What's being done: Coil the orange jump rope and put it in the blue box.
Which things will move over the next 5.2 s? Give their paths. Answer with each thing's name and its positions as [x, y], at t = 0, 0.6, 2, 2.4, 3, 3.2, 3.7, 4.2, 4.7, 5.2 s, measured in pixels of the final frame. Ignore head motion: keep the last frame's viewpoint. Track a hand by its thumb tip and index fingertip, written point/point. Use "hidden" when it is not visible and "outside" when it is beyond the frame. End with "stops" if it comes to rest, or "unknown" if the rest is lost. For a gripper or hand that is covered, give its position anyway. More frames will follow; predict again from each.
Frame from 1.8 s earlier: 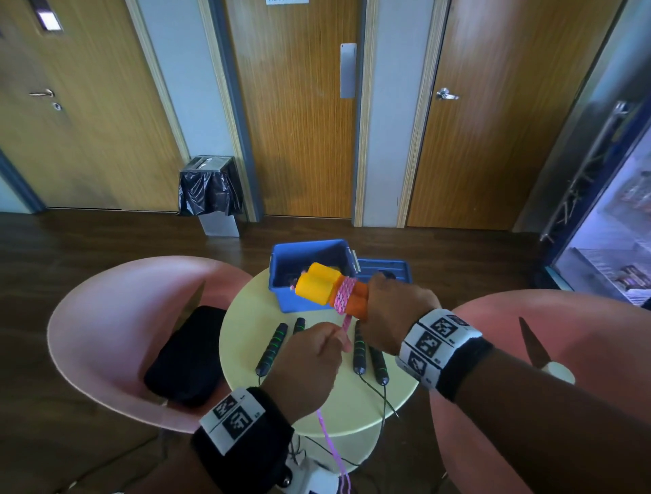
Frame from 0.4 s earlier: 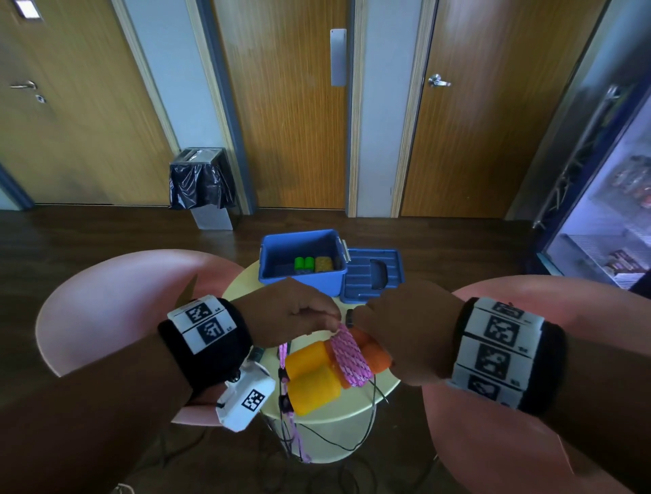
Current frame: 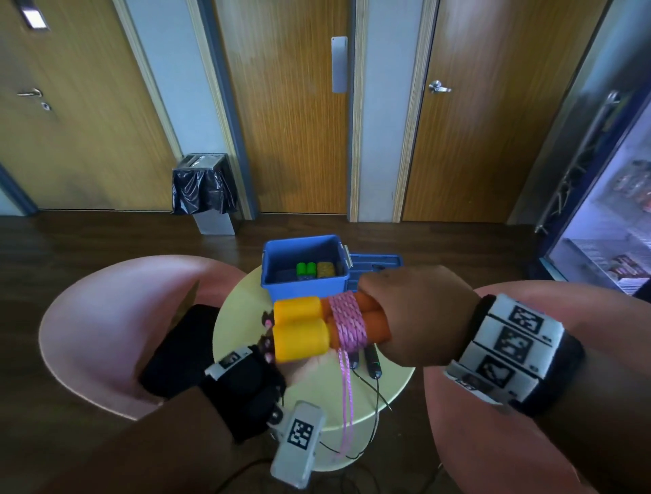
orange jump rope with pink cord: [338, 325] [323, 276] [343, 368] [334, 342] [314, 290] [312, 278] [310, 276] [336, 276] [335, 357] [342, 387]
left hand: [216, 321]/[181, 326] [339, 305]/[350, 339] [349, 322]/[347, 330] [345, 312]/[343, 319] [330, 313]/[328, 313] [330, 303]/[340, 321] [322, 285]/[314, 336] [330, 318]/[343, 329] [335, 335]/[342, 332] [342, 335]/[342, 337]
right hand: [369, 336]/[363, 307] [344, 300]/[359, 277] [382, 357]/[369, 338] [367, 350]/[352, 316] [332, 312]/[335, 283] [322, 310]/[338, 279] [330, 315]/[340, 279] [370, 305]/[373, 282] [377, 357]/[369, 334] [393, 373]/[368, 352]

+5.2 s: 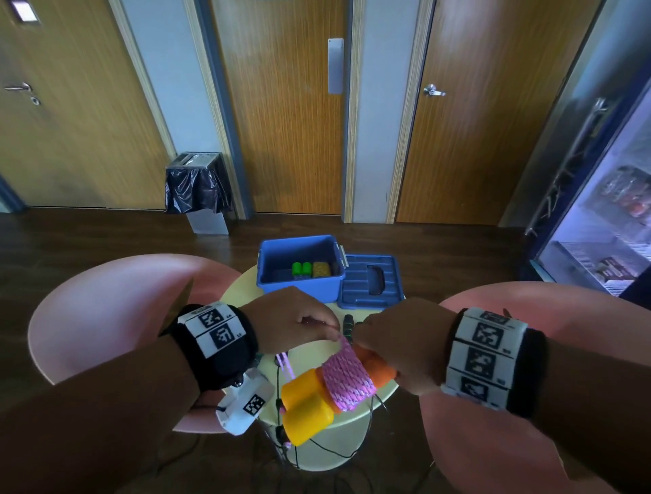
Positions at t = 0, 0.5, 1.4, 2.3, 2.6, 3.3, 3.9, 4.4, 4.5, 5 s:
orange jump rope with pink cord: [341, 384] [327, 338] [334, 271] [342, 384] [340, 407] [322, 337] [313, 290] [329, 285] [337, 288] [347, 359]
left hand: [340, 333]/[341, 335] [342, 342]/[342, 327] [339, 335]/[350, 362] [352, 348]/[344, 352] [343, 341]/[337, 347] [319, 296]/[334, 279] [339, 320]/[347, 348] [341, 325]/[349, 348] [345, 333]/[349, 353] [353, 335]/[351, 337]
right hand: [391, 370]/[366, 349] [369, 349]/[358, 322] [368, 298]/[372, 281] [390, 368]/[372, 351] [391, 386]/[362, 363] [360, 355]/[347, 318] [336, 317]/[339, 266] [362, 307]/[371, 279] [371, 305]/[374, 280] [372, 337]/[361, 317]

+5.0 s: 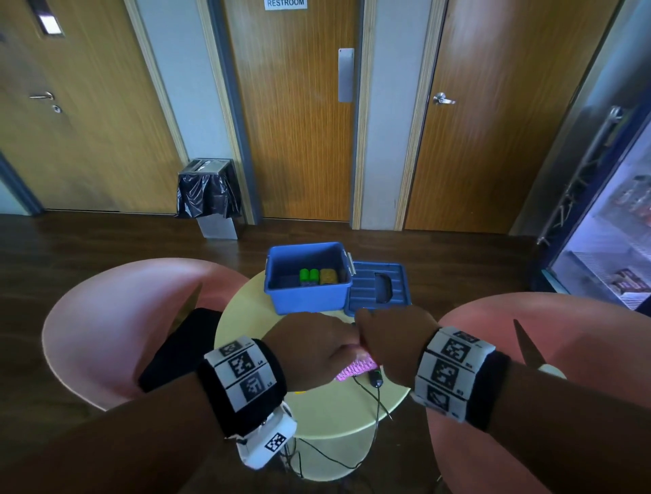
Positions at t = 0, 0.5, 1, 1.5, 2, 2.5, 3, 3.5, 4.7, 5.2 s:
orange jump rope with pink cord: [353, 369] [348, 336] [358, 320] [360, 321] [353, 331] [342, 322] [351, 332] [363, 328] [375, 309] [354, 320]
left hand: [359, 345]/[358, 347] [352, 303]/[336, 324] [331, 293]/[330, 315] [322, 307]/[312, 331] [318, 290]/[325, 324] [315, 276]/[332, 298] [331, 292]/[304, 321] [337, 295]/[340, 298] [378, 308]/[373, 300] [356, 309]/[364, 311]
right hand: [378, 347]/[367, 327] [360, 333]/[372, 284] [364, 318]/[355, 316] [377, 320]/[360, 316] [363, 328]/[337, 344] [350, 324]/[313, 352] [339, 351]/[329, 351] [350, 345]/[349, 345] [365, 327]/[382, 316] [375, 382]/[385, 347]

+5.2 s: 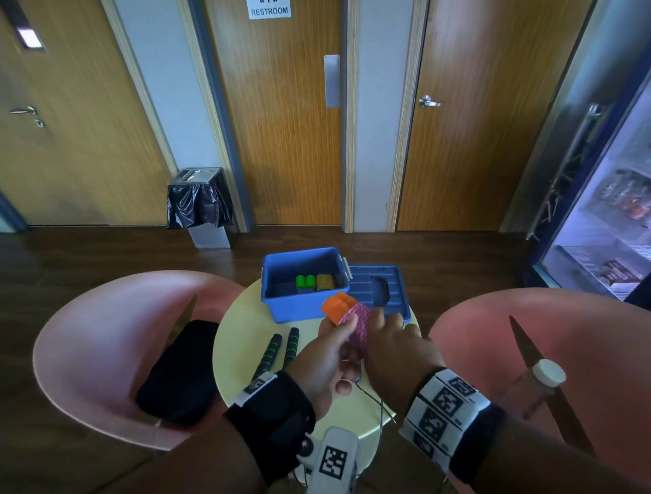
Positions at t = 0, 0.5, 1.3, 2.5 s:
orange jump rope with pink cord: [355, 326] [326, 315] [295, 286] [305, 288]
left hand: [357, 315]/[365, 316] [298, 296]/[293, 285] [251, 256]/[242, 224] [293, 252]/[275, 233]
right hand: [378, 387]/[387, 351] [303, 322]/[311, 328] [252, 272]/[267, 266] [283, 270]/[287, 281]

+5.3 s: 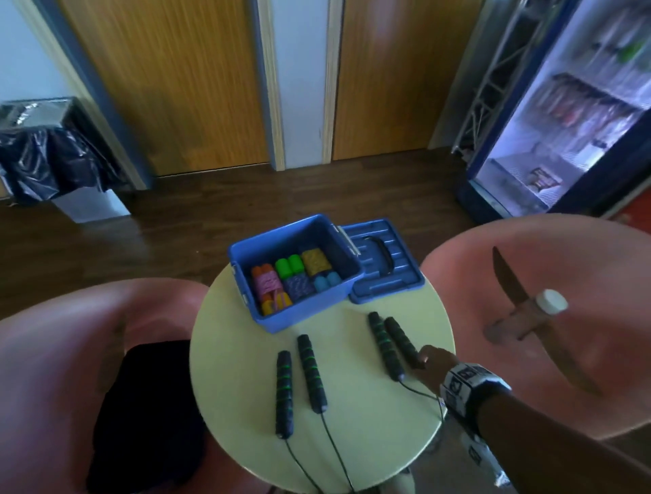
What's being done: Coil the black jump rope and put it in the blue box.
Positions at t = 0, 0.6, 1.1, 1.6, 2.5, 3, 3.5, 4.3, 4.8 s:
black jump rope with green stripes: hidden hidden [477, 381] [502, 320] [392, 481] [442, 360] [489, 426] [503, 351] [449, 417]

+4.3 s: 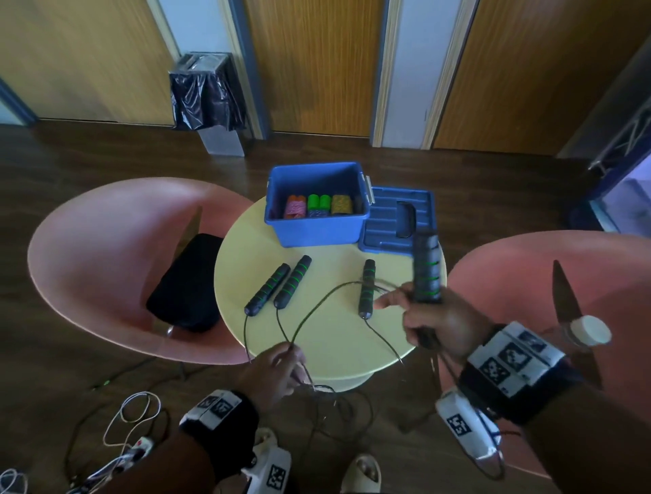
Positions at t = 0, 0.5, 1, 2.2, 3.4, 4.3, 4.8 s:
black jump rope with green stripes: [426, 285] [344, 305] [404, 289] [413, 307] [371, 291] outside outside
left hand: [300, 349]/[304, 367] [301, 302]/[314, 311] [269, 303]/[279, 310] [313, 354]/[311, 370] [293, 477]/[277, 479] [310, 350]/[303, 358] [365, 376]/[355, 378]
right hand: [401, 324]/[407, 312] [332, 349]/[338, 341] [376, 318]/[381, 313] [409, 346]/[418, 342] [368, 317]/[366, 308] unknown

